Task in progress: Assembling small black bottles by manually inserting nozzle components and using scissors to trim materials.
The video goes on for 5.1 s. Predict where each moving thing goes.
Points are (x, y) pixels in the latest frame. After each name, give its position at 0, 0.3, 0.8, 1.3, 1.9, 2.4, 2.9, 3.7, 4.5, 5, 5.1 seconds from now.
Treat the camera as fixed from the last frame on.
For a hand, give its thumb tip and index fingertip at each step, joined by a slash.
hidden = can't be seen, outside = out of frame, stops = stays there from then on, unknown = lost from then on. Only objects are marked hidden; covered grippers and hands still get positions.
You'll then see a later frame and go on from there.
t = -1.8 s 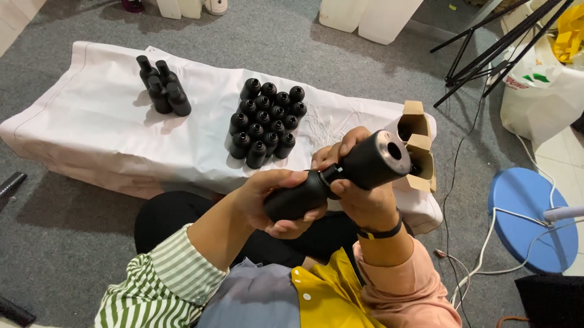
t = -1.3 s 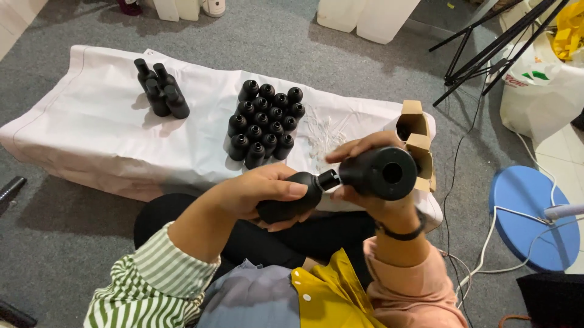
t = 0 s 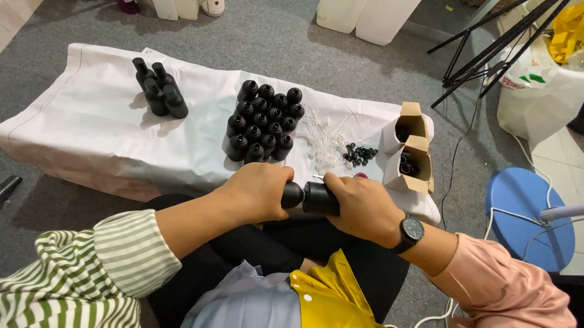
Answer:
small black spray bottle: (285, 194) (285, 190) (285, 199) (286, 196) (286, 170) (280, 145) (264, 163) (260, 154) (288, 173) (286, 165) (288, 165)
black cylindrical pressing tool: (328, 200) (327, 197) (323, 205) (323, 207) (342, 183) (328, 170) (314, 188) (301, 192) (356, 170) (380, 150) (368, 156)
left hand: (282, 211)/(285, 184) (282, 205)/(288, 181) (281, 217)/(289, 190) (281, 213)/(292, 187) (298, 196)/(296, 160) (273, 116)/(274, 120) (244, 121)/(257, 149) (251, 112)/(253, 141) (280, 160)/(289, 164) (270, 148)/(291, 168) (269, 146)/(294, 167)
right hand: (332, 214)/(331, 187) (330, 207)/(328, 184) (332, 218)/(317, 188) (330, 225)/(316, 202) (337, 205)/(335, 163) (308, 193)/(338, 146) (293, 205)/(319, 168) (307, 195)/(298, 186) (370, 171)/(376, 144) (420, 136)/(398, 123) (402, 136)/(381, 124)

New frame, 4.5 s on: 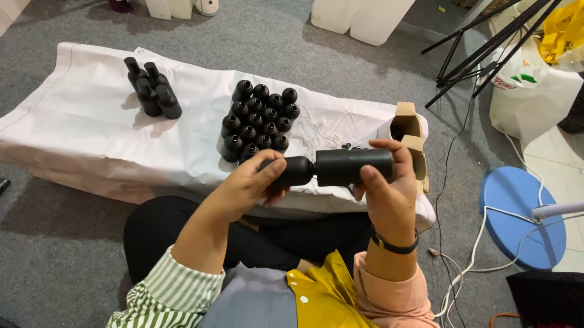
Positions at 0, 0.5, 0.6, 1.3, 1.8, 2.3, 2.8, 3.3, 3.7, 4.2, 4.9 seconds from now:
small black spray bottle: (287, 171) (284, 164) (286, 163) (304, 196) (284, 177) (293, 185) (299, 188) (300, 193) (298, 187) stops
black cylindrical pressing tool: (354, 168) (378, 148) (366, 154) (331, 181) (365, 155) (348, 153) (349, 160) (344, 159) (340, 154) (333, 152) (335, 155)
left hand: (279, 158)/(287, 163) (268, 146)/(290, 166) (267, 145)/(292, 165) (296, 186)/(312, 201) (294, 190)/(290, 178) (307, 201)/(299, 186) (316, 204)/(307, 190) (315, 197)/(310, 202) (316, 195)/(307, 192) (315, 193)/(304, 179) (317, 198)/(307, 181)
right hand: (368, 168)/(374, 142) (416, 133)/(395, 121) (399, 133)/(379, 122) (316, 168)/(312, 162) (412, 128)/(392, 122) (385, 116)/(371, 120) (397, 121)/(373, 132) (379, 118)/(369, 135) (372, 113)/(362, 127) (355, 109)/(348, 122) (360, 115)/(352, 127)

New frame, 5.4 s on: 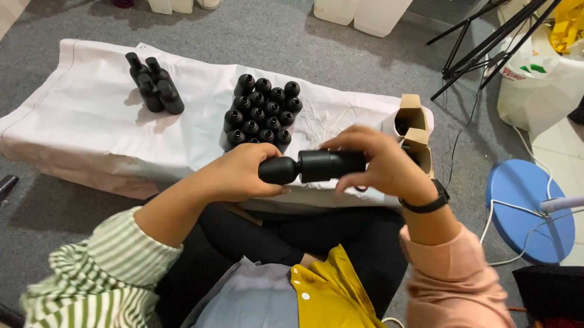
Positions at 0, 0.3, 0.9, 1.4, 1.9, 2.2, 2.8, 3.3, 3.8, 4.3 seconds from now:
small black spray bottle: (276, 170) (283, 180) (283, 185) (284, 188) (291, 184) (295, 185) (298, 191) (298, 193) (298, 190) (290, 194)
black cylindrical pressing tool: (333, 165) (333, 177) (329, 187) (335, 179) (343, 143) (333, 132) (331, 146) (332, 149) (337, 148) (324, 147)
left hand: (284, 190)/(279, 169) (285, 198)/(285, 176) (283, 201)/(287, 174) (291, 208)/(291, 186) (299, 174)/(304, 179) (295, 162)/(312, 181) (311, 184)/(310, 188) (298, 179)/(310, 183) (300, 182)/(303, 177) (292, 172)/(302, 177)
right hand: (329, 196)/(324, 144) (336, 193)/(322, 159) (328, 202)/(318, 172) (331, 202)/(332, 149) (371, 128)/(347, 115) (352, 127)/(331, 103) (366, 134)/(329, 118) (368, 139)/(329, 122) (356, 140)/(329, 114) (350, 140)/(320, 121)

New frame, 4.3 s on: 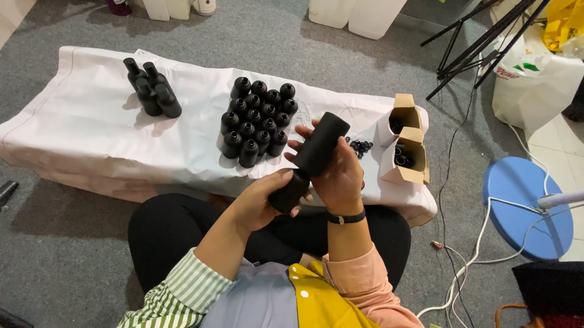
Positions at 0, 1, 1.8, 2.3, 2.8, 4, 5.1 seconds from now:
small black spray bottle: (289, 191) (263, 182) (282, 194) (286, 170) (290, 184) (297, 176) (289, 156)
black cylindrical pressing tool: (322, 144) (361, 122) stops
left hand: (292, 170)/(301, 175) (261, 171)/(273, 162) (276, 177)/(295, 178) (301, 176)/(283, 154) (294, 161)/(301, 159) (291, 157)/(291, 149) (298, 166)/(287, 141)
right hand: (348, 138)/(319, 120) (357, 123)/(376, 109) (302, 171)/(286, 168) (282, 190)/(290, 155) (302, 185)/(290, 171) (303, 187)/(296, 168) (333, 167)/(326, 157)

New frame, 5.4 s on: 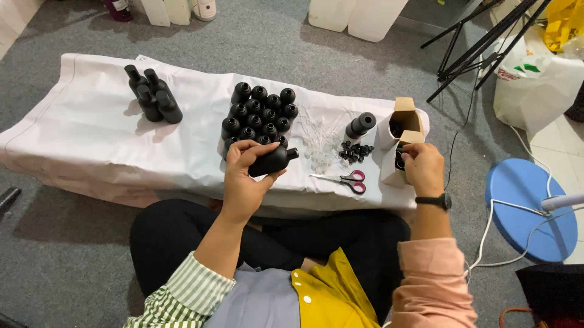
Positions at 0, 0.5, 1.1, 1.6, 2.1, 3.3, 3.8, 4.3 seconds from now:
small black spray bottle: (270, 161) (273, 163) (265, 165) (263, 166) (259, 163) (273, 180) (276, 190) (274, 196)
black bottle cap: hidden hidden hidden hidden hidden (316, 160) (315, 171) (309, 180)
left hand: (286, 169)/(276, 145) (290, 179)/(270, 152) (278, 174)/(262, 158) (270, 169)/(263, 162) (247, 155)/(262, 165) (267, 167)/(270, 184) (275, 175)/(277, 195) (273, 180)/(275, 198)
right hand: (403, 156)/(405, 150) (394, 164)/(398, 148) (391, 164)/(393, 146) (401, 159)/(403, 147) (396, 162)/(400, 153) (324, 165)/(323, 147) (321, 176)/(322, 159) (316, 183)/(315, 167)

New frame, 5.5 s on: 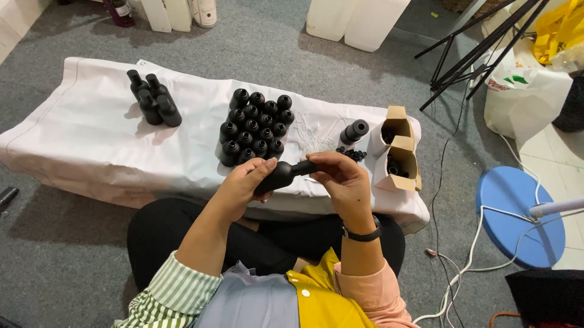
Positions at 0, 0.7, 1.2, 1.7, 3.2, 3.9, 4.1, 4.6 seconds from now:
small black spray bottle: (273, 179) (272, 178) (272, 177) (275, 176) (297, 164) (295, 186) (299, 190) (301, 195)
black bottle cap: (306, 168) (304, 170) (304, 169) (305, 169) (310, 138) (294, 163) stops
left hand: (273, 158)/(272, 177) (271, 156)/(272, 175) (270, 154)/(273, 172) (274, 158)/(270, 177) (287, 165)/(289, 163) (293, 146)/(306, 157) (302, 148)/(307, 164) (290, 148)/(297, 162)
right hand: (312, 171)/(314, 159) (309, 169)/(307, 164) (309, 165)/(306, 163) (311, 168)/(310, 160) (313, 178)/(311, 153) (292, 188)/(290, 173) (301, 189)/(292, 179) (320, 184)/(288, 188)

